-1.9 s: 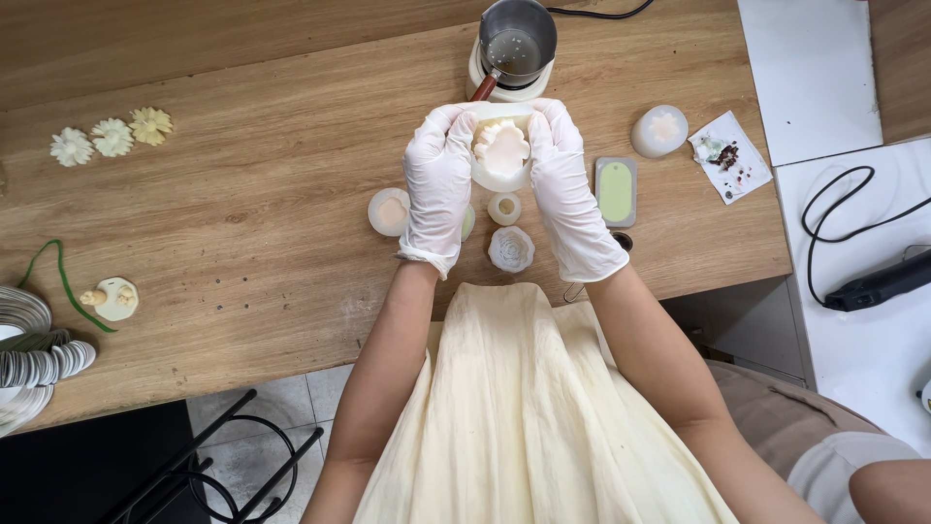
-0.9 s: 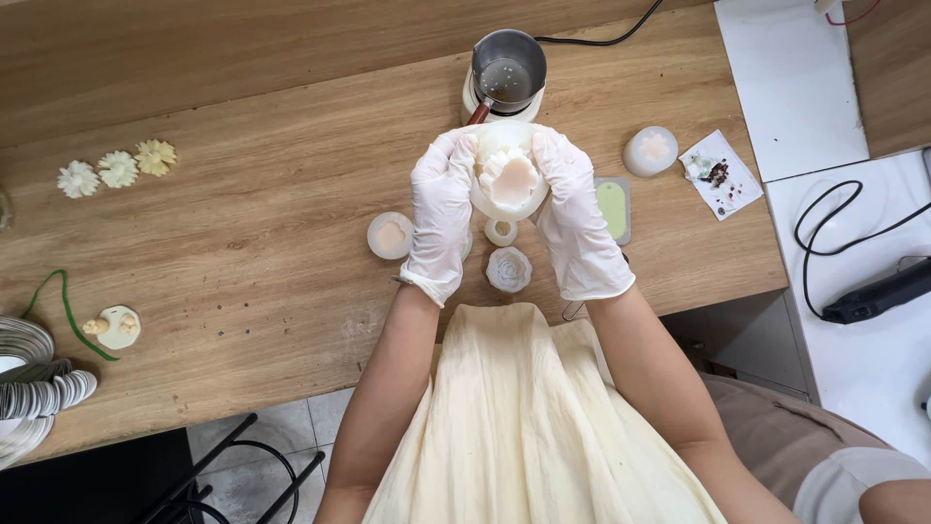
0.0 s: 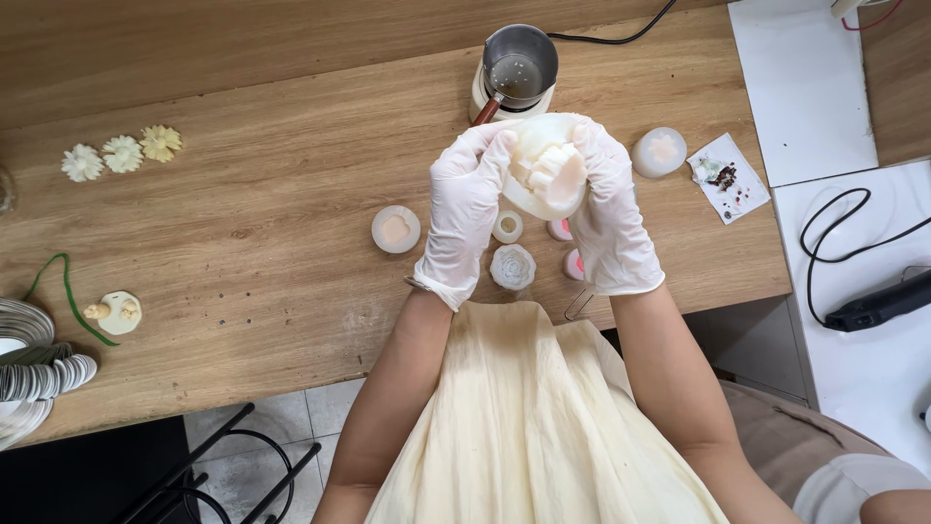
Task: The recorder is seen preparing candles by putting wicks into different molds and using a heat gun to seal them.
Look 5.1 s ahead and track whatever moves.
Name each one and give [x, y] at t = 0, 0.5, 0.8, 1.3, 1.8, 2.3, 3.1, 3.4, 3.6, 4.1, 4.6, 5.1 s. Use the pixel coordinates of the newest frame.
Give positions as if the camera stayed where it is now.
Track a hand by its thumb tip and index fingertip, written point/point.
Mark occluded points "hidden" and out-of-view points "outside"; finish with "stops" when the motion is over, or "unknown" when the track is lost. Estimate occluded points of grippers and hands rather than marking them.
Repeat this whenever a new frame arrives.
round cream silicone mold: [545, 164] [557, 166] [554, 165] [519, 156] [513, 143] [519, 142] [530, 150] [530, 150] [530, 151] [535, 157] stops
pale peach wax flower candle: [556, 173] [571, 170] [568, 171] [519, 157] [513, 145] [521, 148] [533, 157] [531, 156] [531, 156] [537, 163] stops
left hand: [507, 136]/[523, 132] [519, 139]/[537, 133] [514, 138]/[535, 131] [484, 135]/[493, 126] [479, 131]/[476, 110] [475, 126]/[476, 104] [490, 125]/[505, 137] [484, 122]/[507, 132] [482, 123]/[504, 130] [480, 126]/[510, 137] [483, 132]/[516, 139] [480, 135]/[519, 140]
right hand: [585, 128]/[556, 123] [593, 133]/[562, 127] [596, 135]/[560, 139] [546, 125]/[532, 117] [552, 120]/[547, 94] [554, 142]/[545, 120] [568, 138]/[551, 116] [571, 134]/[545, 128] [574, 132]/[549, 131] [579, 130]/[555, 128] [570, 137]/[551, 132] [559, 139]/[545, 125]

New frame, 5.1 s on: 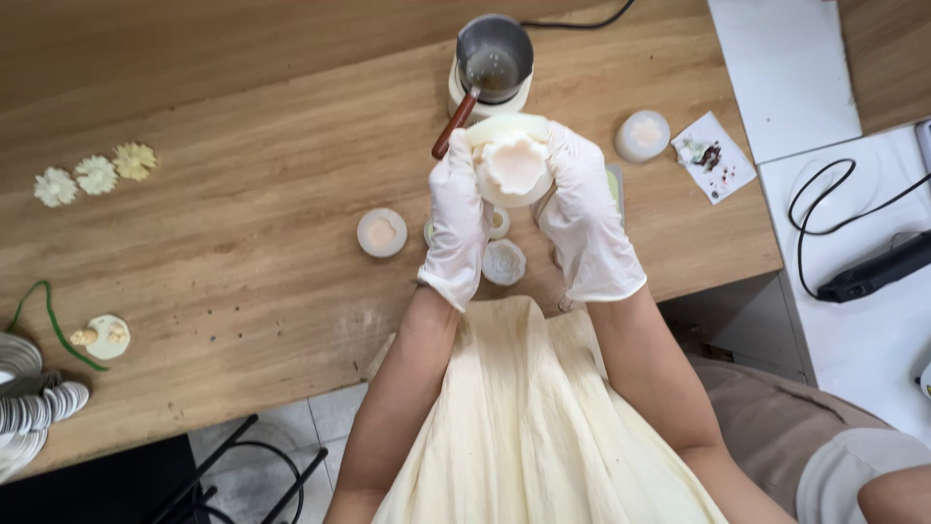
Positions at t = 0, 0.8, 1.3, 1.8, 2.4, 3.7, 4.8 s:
round cream silicone mold: [511, 157] [512, 156] [527, 167] [532, 163] [523, 165] [486, 173] [471, 197]
pale peach wax flower candle: [514, 164] [513, 162] [533, 179] [546, 164] [541, 161] [547, 127] [554, 166]
left hand: [452, 134]/[493, 136] [464, 131]/[491, 136] [493, 141]/[522, 147] [492, 130]/[524, 150] [496, 141]/[506, 144] [459, 136]/[469, 165] [430, 191]/[448, 183]
right hand: [533, 134]/[518, 120] [546, 130]/[523, 136] [548, 151]/[537, 143] [555, 150]/[537, 138] [545, 152]/[526, 138] [589, 127]/[546, 121] [586, 167]/[560, 157]

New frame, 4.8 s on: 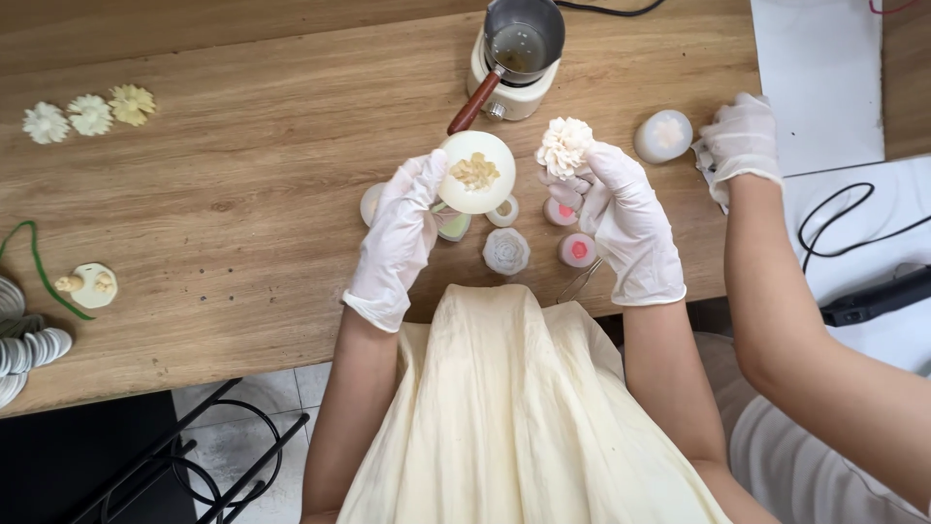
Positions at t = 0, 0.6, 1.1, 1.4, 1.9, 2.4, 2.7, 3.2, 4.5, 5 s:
round cream silicone mold: [476, 172] [464, 174] [454, 171] [462, 180] [407, 196] [467, 182] [496, 175] [507, 172] [457, 194] [501, 78]
pale peach wax flower candle: [564, 147] [579, 142] [543, 161] [522, 165] [519, 162] [522, 140] stops
left hand: [435, 160]/[454, 155] [420, 163]/[438, 166] [410, 159]/[430, 157] [423, 167]/[444, 164] [367, 188]/[383, 185] [429, 182]/[445, 171] [469, 178]/[460, 153] [484, 158]/[501, 150] [472, 179]/[450, 169] [467, 20]/[485, 71]
right hand: [597, 154]/[571, 141] [585, 173]/[572, 137] [557, 175]/[557, 157] [533, 170]/[534, 154] [527, 167]/[525, 150] [534, 158]/[529, 137] [523, 180]/[523, 146] [543, 177]/[539, 137] [469, 187]/[477, 159] [523, 45]/[508, 40]

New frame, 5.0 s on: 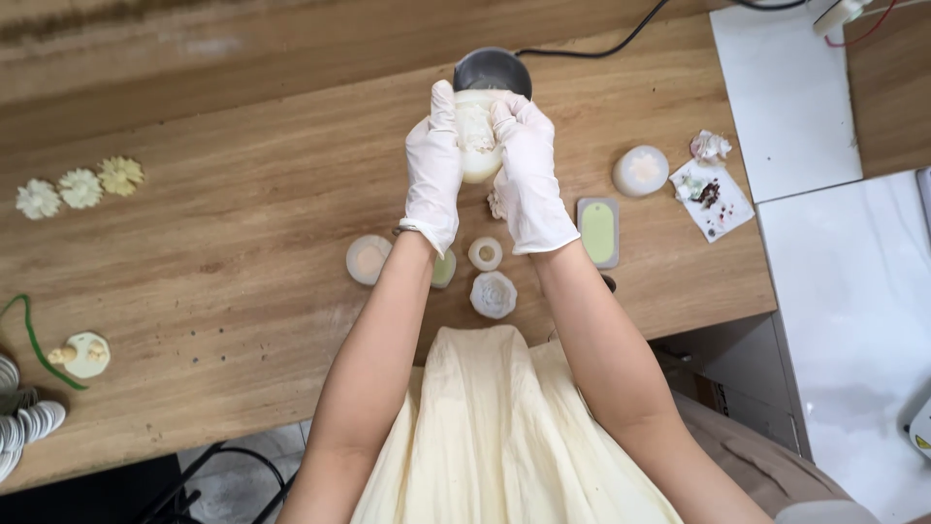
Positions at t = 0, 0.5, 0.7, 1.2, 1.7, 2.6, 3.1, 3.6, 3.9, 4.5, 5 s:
round cream silicone mold: [479, 134] [473, 111] [476, 98] [493, 72] [506, 86] [478, 72] [509, 81] [507, 95] [496, 113] [479, 104] [472, 92]
left hand: [442, 86]/[463, 128] [448, 55]/[470, 94] [447, 52]/[462, 76] [465, 22]/[464, 63] [458, 32]/[487, 62] [439, 51]/[456, 67] [477, 82]/[483, 67] [496, 107]/[491, 90] [482, 139]/[480, 114] [458, 122]/[455, 90] [472, 125]/[470, 85]
right hand: [497, 102]/[483, 98] [500, 76]/[478, 76] [501, 54]/[485, 51] [513, 38]/[501, 19] [531, 73]/[527, 45] [506, 57]/[500, 57] [543, 47]/[544, 27] [540, 53]/[544, 43] [525, 60]/[524, 49] [504, 76]/[496, 56] [485, 47]/[481, 33]

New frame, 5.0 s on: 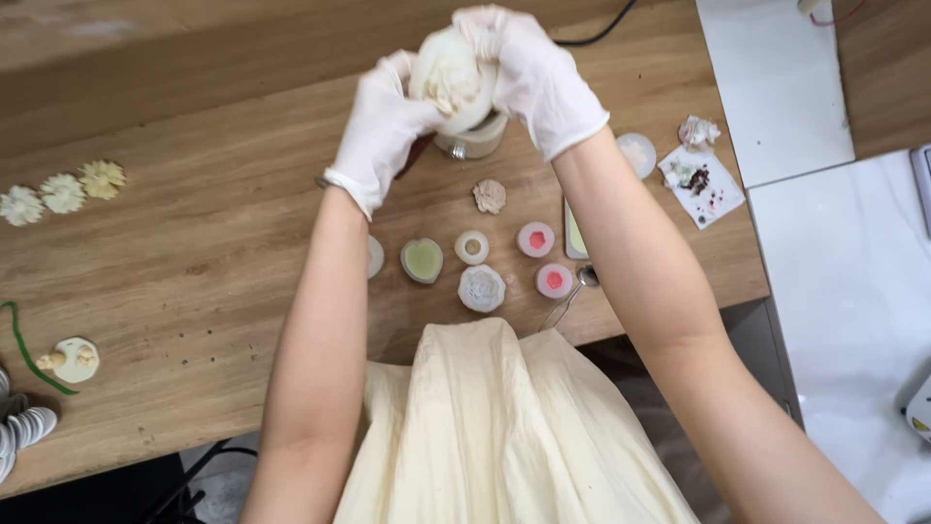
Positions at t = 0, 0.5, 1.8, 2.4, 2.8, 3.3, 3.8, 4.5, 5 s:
round cream silicone mold: [452, 79] [441, 69] [448, 64] [440, 72] [444, 61] [458, 62] [442, 62] [471, 84] [447, 72]
left hand: [453, 112]/[449, 71] [435, 101]/[442, 46] [440, 72]/[438, 15] [436, 86]/[429, 42] [428, 73]/[411, 6] [445, 80]/[450, 6] [438, 81]/[435, 20] [455, 98]/[459, 36] [438, 85]/[431, 19]
right hand: [465, 31]/[460, 16] [448, 25]/[455, 21] [467, 10]/[462, 15] [460, 67]/[466, 59] [480, 69]/[486, 54] [489, 64]/[484, 50] [480, 71]/[487, 58] [487, 106]/[490, 58] [477, 82]/[481, 70]

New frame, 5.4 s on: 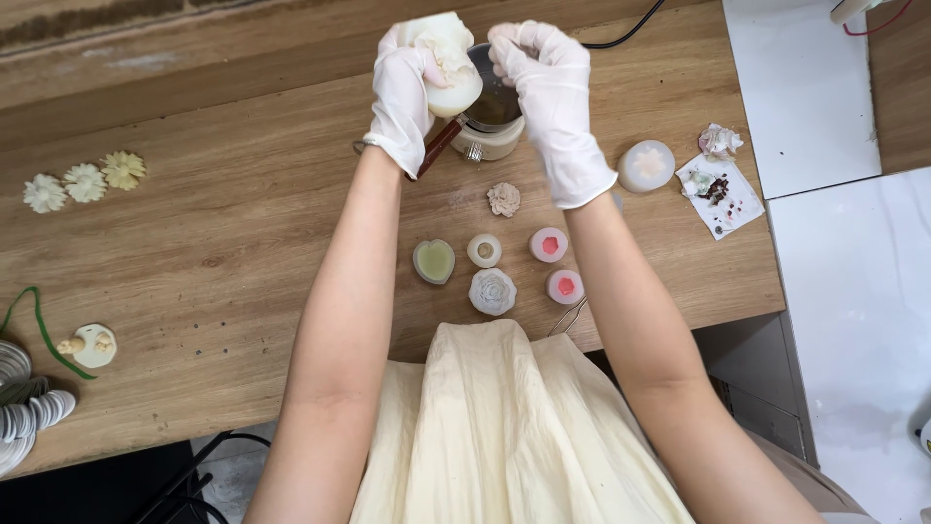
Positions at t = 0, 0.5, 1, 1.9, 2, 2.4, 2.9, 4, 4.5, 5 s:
round cream silicone mold: [444, 64] [441, 59] [451, 54] [450, 69] [447, 78] [464, 89] [491, 107] [531, 161] [535, 190] [538, 179]
left hand: [433, 73]/[427, 14] [437, 76]/[430, 20] [445, 64]/[463, 23] [454, 96]/[437, 25] [452, 102]/[415, 28] [457, 87]/[448, 49] [445, 69]/[489, 62] [526, 151]/[500, 137] [485, 155]/[512, 156] [524, 156]/[514, 142]
right hand: [493, 40]/[494, 39] [485, 50]/[489, 53] [468, 60]/[476, 63] [483, 85]/[472, 99] [479, 95]/[465, 101] [512, 103]/[493, 95] [527, 128]/[511, 114] [540, 161]/[551, 128] [577, 150]/[535, 147] [563, 157]/[555, 146]

